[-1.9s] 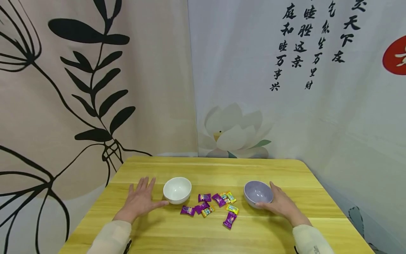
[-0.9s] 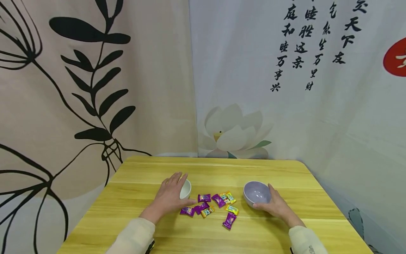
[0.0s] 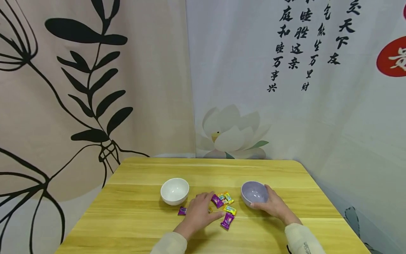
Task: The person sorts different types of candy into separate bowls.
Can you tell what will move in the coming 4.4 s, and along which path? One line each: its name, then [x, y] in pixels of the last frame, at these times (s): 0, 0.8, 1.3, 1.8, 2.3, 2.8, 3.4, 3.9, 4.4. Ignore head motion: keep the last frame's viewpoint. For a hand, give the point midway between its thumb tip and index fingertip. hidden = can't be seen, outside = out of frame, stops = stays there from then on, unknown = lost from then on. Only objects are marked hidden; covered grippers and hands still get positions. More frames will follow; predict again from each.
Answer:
purple wrapped candy: [227, 221] [227, 221] [229, 219] [228, 218] [229, 204] [236, 194] [250, 186] [257, 200] [257, 200]
left hand: [215, 201] [225, 216] [224, 220] [221, 219] [224, 206] [231, 195] [245, 188] [245, 186] [234, 188]

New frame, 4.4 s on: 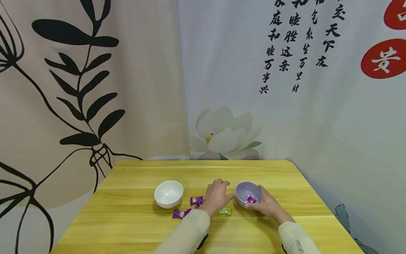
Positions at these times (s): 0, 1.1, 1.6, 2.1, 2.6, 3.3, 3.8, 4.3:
purple wrapped candy: [179, 214] [179, 214] [179, 214] [181, 215] [181, 216] [183, 218] [194, 211] [211, 198]
left hand: [228, 189] [187, 209] [177, 218] [176, 221] [175, 220] [177, 223] [189, 214] [205, 201]

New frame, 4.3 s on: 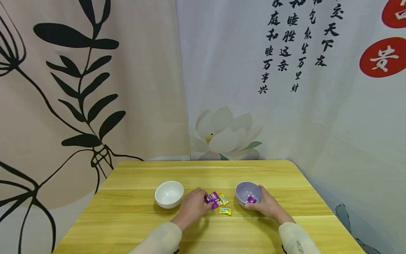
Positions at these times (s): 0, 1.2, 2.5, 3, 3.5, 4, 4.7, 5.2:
purple wrapped candy: [211, 198] [243, 186] [245, 197] stops
left hand: [205, 201] [236, 189] [202, 197] [205, 198] [207, 199] [207, 202] [207, 205] [208, 202]

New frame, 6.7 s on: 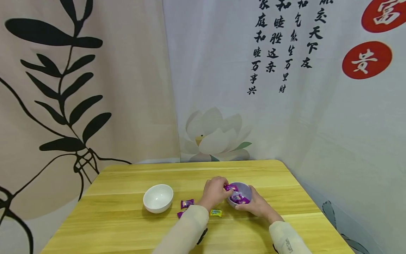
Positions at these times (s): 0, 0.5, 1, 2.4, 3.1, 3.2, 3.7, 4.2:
purple wrapped candy: [231, 188] [237, 197] stops
purple wrapped candy: [180, 215] [180, 215] [180, 215] [180, 215] [188, 212] [188, 212] [191, 209] [200, 202]
left hand: [226, 189] [229, 189] [217, 191] [180, 214] [182, 214] [182, 214] [186, 210] [195, 203]

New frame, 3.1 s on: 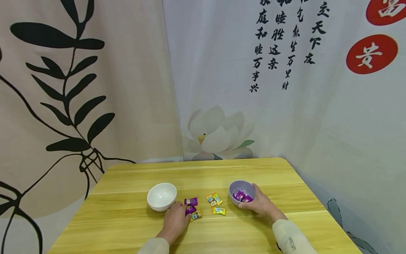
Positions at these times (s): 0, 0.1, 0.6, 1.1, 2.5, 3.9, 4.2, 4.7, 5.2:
purple wrapped candy: [190, 210] [190, 210] [194, 207] [202, 200] [235, 187] [239, 194] stops
left hand: [185, 212] [185, 212] [189, 209] [197, 202] [230, 189] [199, 186] [193, 192] [196, 197] [194, 200]

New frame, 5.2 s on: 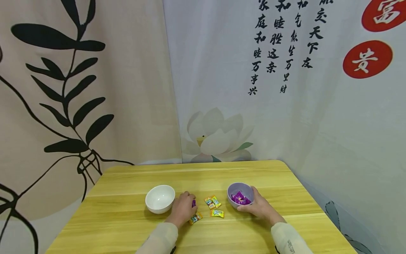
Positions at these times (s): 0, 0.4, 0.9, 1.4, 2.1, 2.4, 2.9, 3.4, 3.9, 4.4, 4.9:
purple wrapped candy: [193, 203] [198, 203] [197, 202] [199, 200] [216, 187] [229, 186] [237, 195] stops
left hand: [192, 202] [195, 204] [191, 206] [193, 203] [212, 190] [224, 189] [228, 187] [217, 184] [198, 181] [177, 180] [160, 188]

